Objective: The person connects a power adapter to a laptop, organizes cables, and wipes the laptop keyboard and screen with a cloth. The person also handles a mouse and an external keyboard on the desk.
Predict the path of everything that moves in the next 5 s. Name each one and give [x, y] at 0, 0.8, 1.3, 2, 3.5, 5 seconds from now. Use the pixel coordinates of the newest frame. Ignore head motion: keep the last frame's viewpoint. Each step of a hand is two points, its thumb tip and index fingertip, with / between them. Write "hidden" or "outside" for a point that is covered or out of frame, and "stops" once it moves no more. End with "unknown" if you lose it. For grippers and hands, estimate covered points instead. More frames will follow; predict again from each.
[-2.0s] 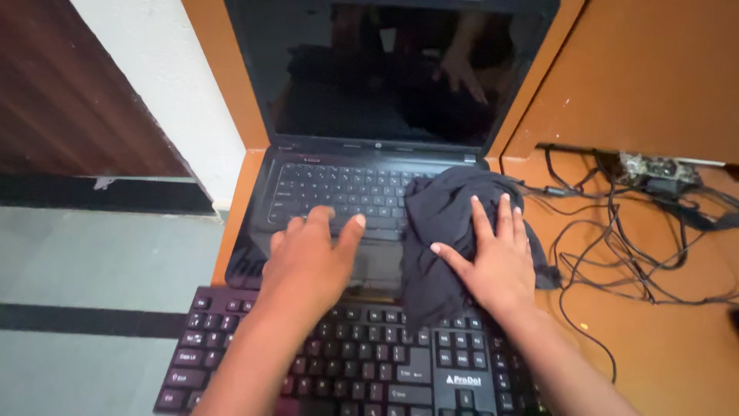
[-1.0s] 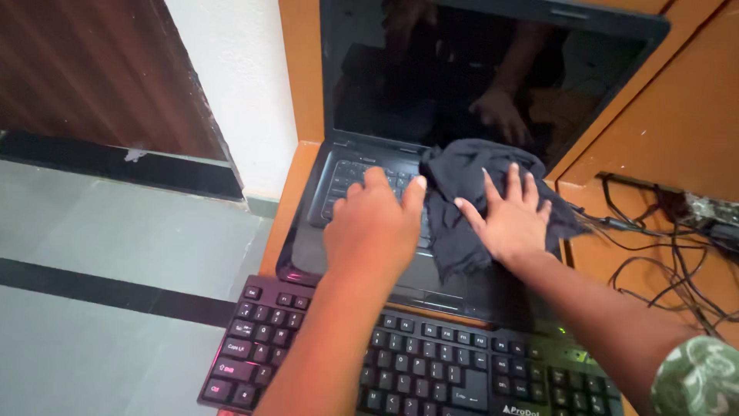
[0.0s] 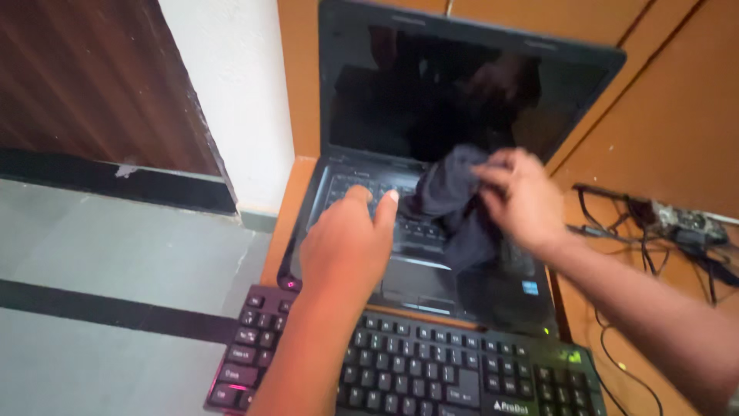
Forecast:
dark grey cloth: [464, 202] [528, 156] [513, 190] [349, 159] [424, 234] [529, 235]
left hand: [390, 194]/[366, 208] [400, 199]/[377, 199] [392, 216]/[368, 204] [375, 205]/[356, 206] [377, 224]/[357, 224] [569, 282]/[530, 232]
right hand: [481, 189]/[473, 170] [566, 163]/[538, 149] [548, 219]/[522, 199] [373, 184]/[339, 167] [426, 267]/[407, 238] [553, 248]/[533, 243]

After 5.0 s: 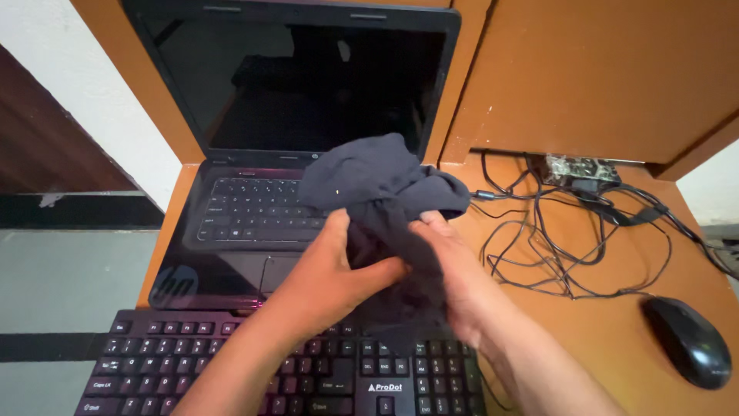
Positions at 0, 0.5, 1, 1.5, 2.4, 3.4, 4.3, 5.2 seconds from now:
dark grey cloth: [383, 220] [292, 201] [294, 254] [346, 214] [389, 245] [414, 255] [316, 199] [213, 119]
left hand: [405, 262]/[382, 217] [286, 203]/[264, 172] [351, 283]/[304, 224] [365, 238]/[332, 182] [410, 300]/[394, 224] [442, 296]/[430, 235] [365, 207]/[328, 169] [208, 112]/[160, 82]
right hand: [414, 228]/[399, 226] [460, 193]/[441, 185] [470, 183]/[473, 165] [471, 185]/[485, 153] [480, 170]/[494, 143] [494, 168]/[512, 138] [479, 153]/[498, 124] [490, 163]/[502, 142]

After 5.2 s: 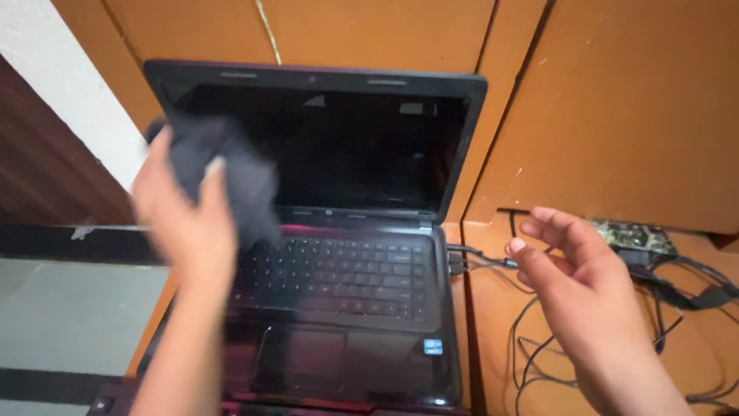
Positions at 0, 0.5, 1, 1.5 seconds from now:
dark grey cloth: [222, 179] [320, 217] [349, 104] [388, 211]
left hand: [217, 172]/[169, 144] [374, 230]/[359, 191] [436, 148]/[387, 73] [377, 236]/[407, 213]
right hand: [522, 244]/[534, 218] [519, 238]/[533, 208] [524, 242]/[535, 212] [530, 246]/[549, 211]

